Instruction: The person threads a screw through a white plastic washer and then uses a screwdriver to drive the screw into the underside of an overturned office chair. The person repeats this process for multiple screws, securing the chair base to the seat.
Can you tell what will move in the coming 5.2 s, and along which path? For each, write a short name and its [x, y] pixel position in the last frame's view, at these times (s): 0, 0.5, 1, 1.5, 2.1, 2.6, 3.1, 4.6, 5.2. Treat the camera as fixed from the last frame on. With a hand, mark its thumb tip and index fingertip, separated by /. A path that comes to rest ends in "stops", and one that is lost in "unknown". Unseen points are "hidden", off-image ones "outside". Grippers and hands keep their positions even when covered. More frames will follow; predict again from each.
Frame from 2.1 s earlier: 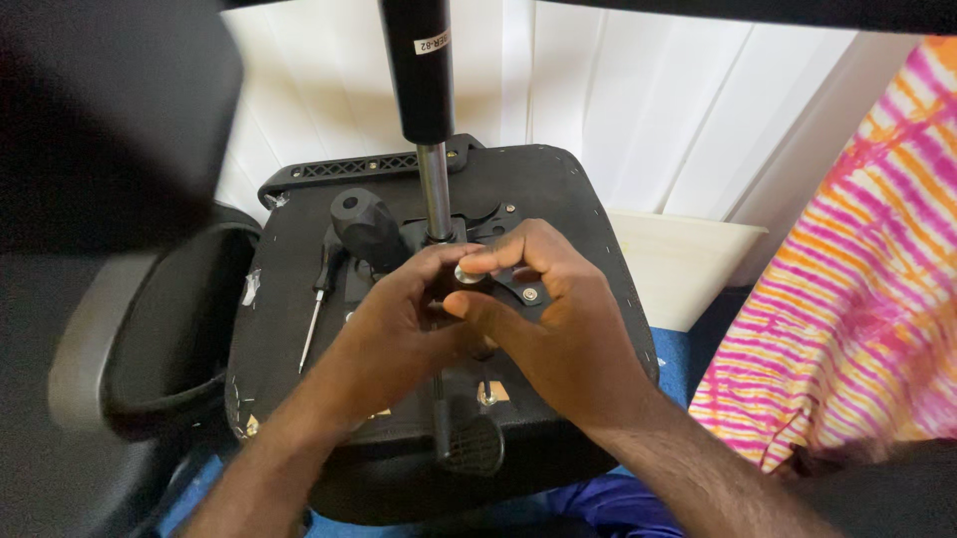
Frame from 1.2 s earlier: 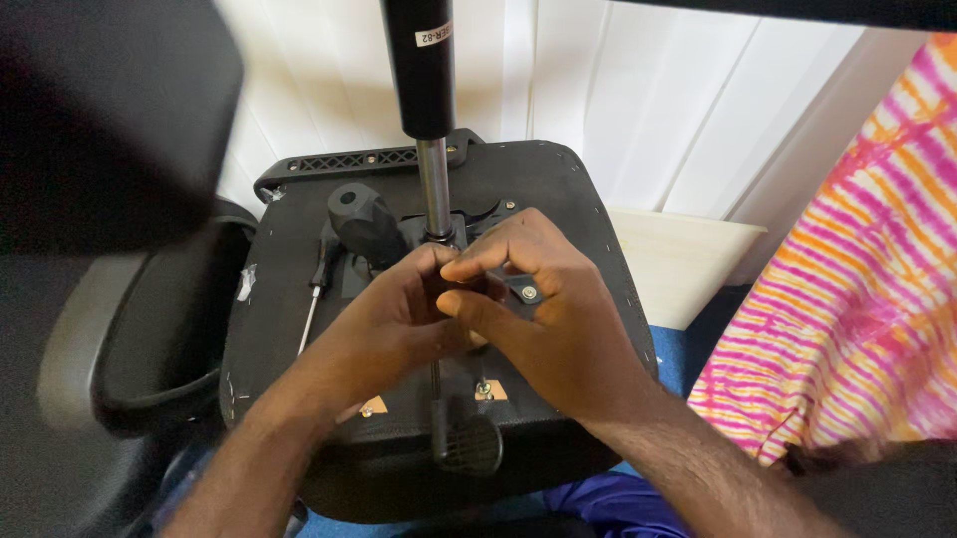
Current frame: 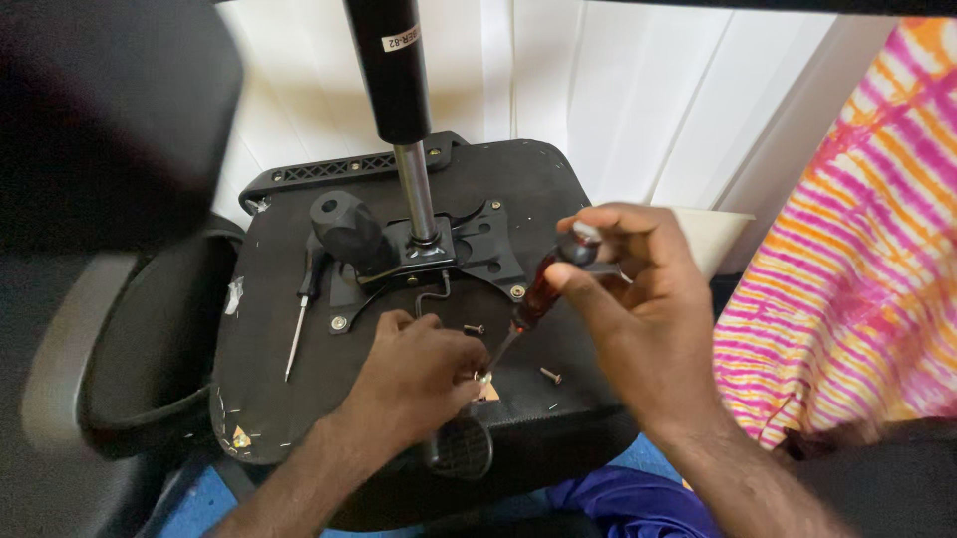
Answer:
red and black screwdriver: [534, 303] [632, 262] [641, 280] [520, 255] [427, 245] [323, 248] [243, 283] [259, 363] [252, 364]
small metal screw: [478, 378] [492, 292] [439, 297] stops
small metal screw: hidden hidden hidden hidden [345, 296] [327, 313] [252, 358] [289, 423] [287, 423]
left hand: [480, 388]/[482, 375] [495, 300]/[487, 301] [439, 274]/[445, 261] [373, 337]/[376, 313] [370, 337]/[341, 280] [322, 315]/[324, 299] [274, 307]/[295, 287] [279, 365]/[263, 327] [255, 374]/[267, 348]
right hand: [559, 275]/[587, 225] [717, 265]/[719, 264] [730, 268]/[744, 254] [573, 225]/[601, 174] [464, 234]/[486, 167] [335, 224]/[340, 171] [210, 264]/[218, 216] [205, 339]/[211, 316] [225, 326]/[206, 326]

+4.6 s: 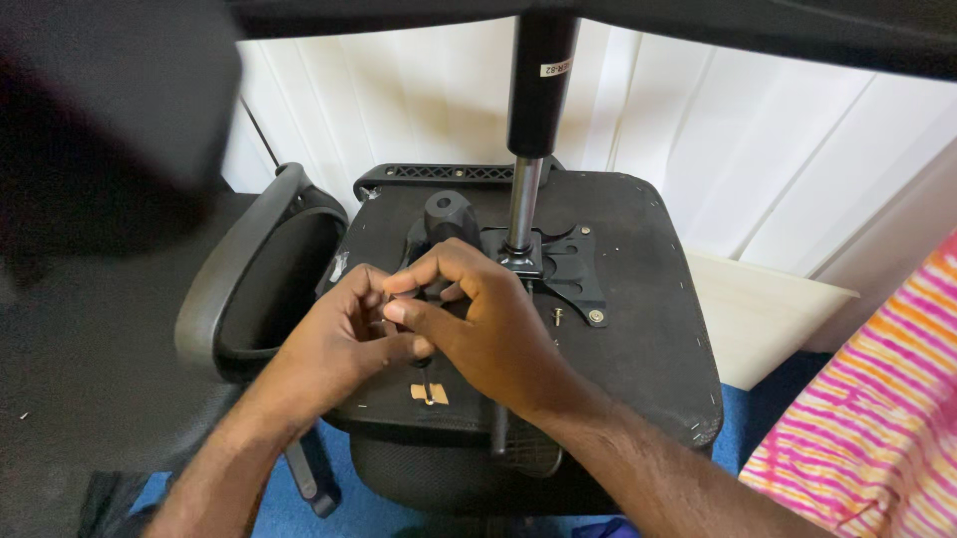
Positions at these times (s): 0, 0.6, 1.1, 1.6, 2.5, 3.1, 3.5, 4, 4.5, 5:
red and black screwdriver: [414, 341] [410, 341] [417, 340] [416, 344] [420, 341] [408, 346] [408, 347] [403, 345] [397, 351] [416, 343]
left hand: [420, 345]/[411, 309] [403, 350]/[413, 328] [431, 348]/[413, 321] [405, 347]/[416, 287] [404, 350]/[413, 330] [420, 362]/[398, 331] [397, 362]/[421, 298] [430, 360]/[410, 322] [397, 366]/[423, 310] [429, 353]/[428, 316]
right hand: [391, 311]/[395, 292] [408, 304]/[389, 299] [386, 322]/[407, 301] [415, 304]/[391, 294] [418, 301]/[402, 286] [384, 324]/[396, 307] [395, 310]/[382, 309] [371, 329]/[397, 309] [378, 317]/[378, 315] [389, 323]/[417, 303]

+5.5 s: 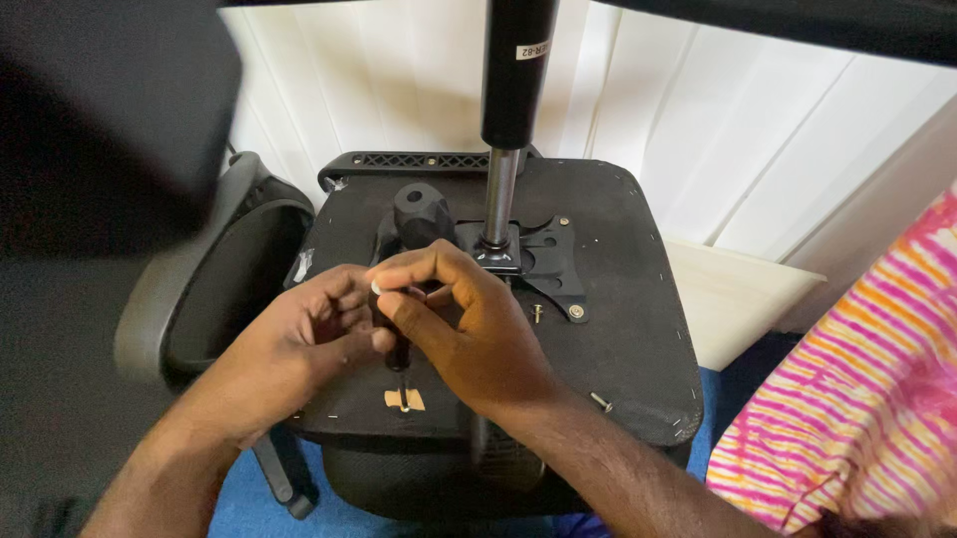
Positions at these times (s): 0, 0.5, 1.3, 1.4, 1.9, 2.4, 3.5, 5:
red and black screwdriver: [395, 347] [389, 346] [369, 345] [369, 341] [368, 346] [367, 343] [365, 353] [362, 360]
left hand: [394, 339]/[409, 301] [383, 325]/[397, 261] [346, 326]/[372, 250] [352, 326]/[379, 251] [363, 335]/[368, 308] [336, 341]/[374, 298] [345, 355]/[379, 308] [355, 351]/[347, 318]
right hand: [389, 302]/[388, 291] [378, 302]/[379, 285] [355, 300]/[346, 288] [352, 292]/[334, 286] [327, 307]/[353, 275] [353, 282]/[328, 287] [343, 310]/[335, 306] [313, 333]/[332, 306]

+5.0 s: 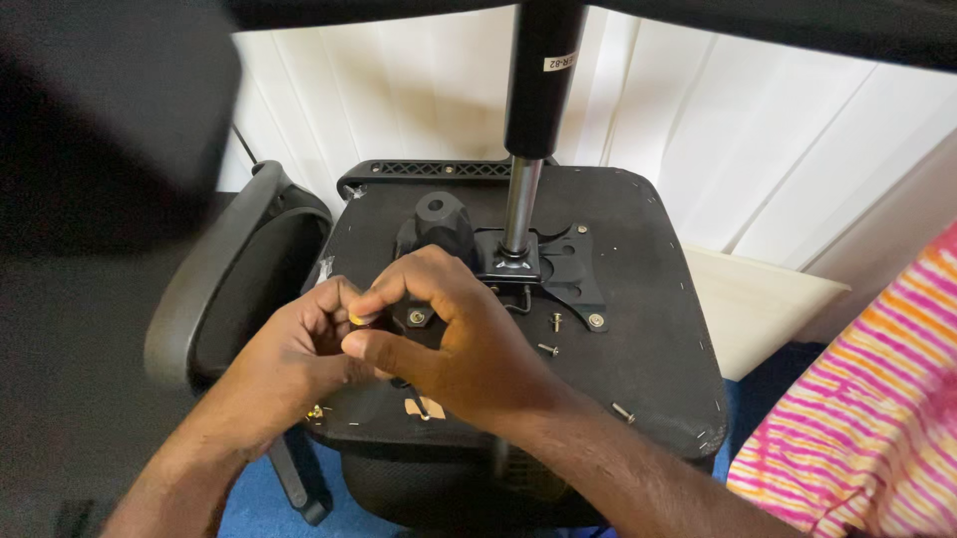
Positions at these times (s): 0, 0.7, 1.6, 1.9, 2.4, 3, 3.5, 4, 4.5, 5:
left hand: [385, 361]/[376, 329] [377, 356]/[405, 273] [385, 363]/[416, 292] [377, 363]/[397, 287] [413, 352]/[419, 286] [390, 355]/[405, 272] [409, 332]/[413, 290] [387, 359]/[415, 286] [394, 351]/[407, 287] [395, 372]/[413, 283]
right hand: [352, 346]/[368, 318] [377, 323]/[362, 318] [361, 324]/[365, 320] [367, 323]/[354, 320] [358, 334]/[386, 320] [381, 322]/[368, 315] [352, 347]/[374, 321] [375, 331]/[364, 319] [356, 342]/[379, 316] [350, 334]/[360, 324]

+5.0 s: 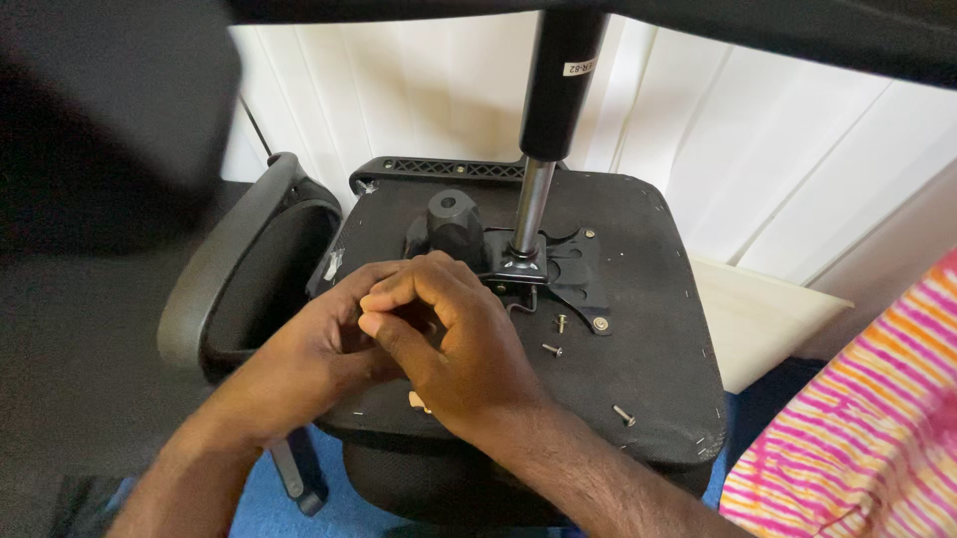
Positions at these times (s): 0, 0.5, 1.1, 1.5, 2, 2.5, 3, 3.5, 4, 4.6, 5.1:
left hand: [410, 362]/[430, 276] [392, 350]/[409, 280] [422, 345]/[427, 285] [391, 349]/[411, 266] [409, 345]/[422, 280] [424, 350]/[435, 295] [399, 346]/[424, 274] [423, 353]/[430, 291] [396, 347]/[419, 273] [424, 351]/[423, 282] [404, 354]/[421, 278]
right hand: [369, 321]/[379, 312] [386, 315]/[381, 308] [359, 332]/[392, 314] [391, 323]/[379, 311] [369, 333]/[384, 307] [379, 321]/[395, 309] [394, 304]/[396, 301] [370, 333]/[406, 310] [383, 316]/[384, 305] [372, 332]/[404, 306] [380, 322]/[394, 311]

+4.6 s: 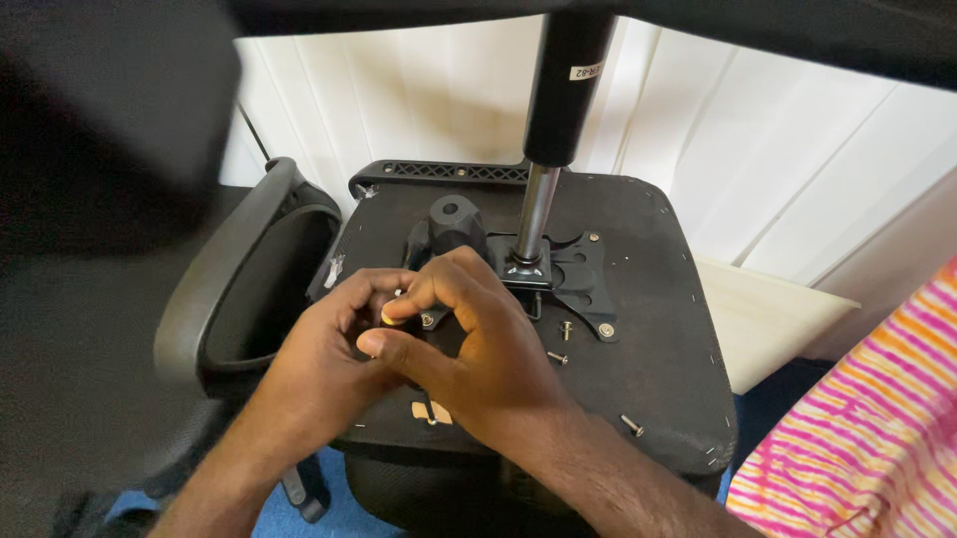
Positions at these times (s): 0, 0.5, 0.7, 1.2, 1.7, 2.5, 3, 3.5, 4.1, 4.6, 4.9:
left hand: [423, 363]/[422, 292] [403, 367]/[419, 288] [399, 356]/[414, 261] [416, 361]/[431, 288] [419, 371]/[442, 295] [437, 339]/[438, 289] [421, 366]/[440, 277] [405, 362]/[424, 287] [439, 375]/[450, 316] [386, 354]/[421, 272] [414, 356]/[432, 286]
right hand: [370, 347]/[403, 319] [378, 337]/[392, 325] [389, 335]/[385, 320] [372, 350]/[405, 324] [374, 336]/[400, 327] [375, 337]/[413, 320] [388, 337]/[418, 328] [389, 349]/[407, 323] [381, 335]/[423, 326] [404, 338]/[402, 317] [397, 335]/[411, 315]

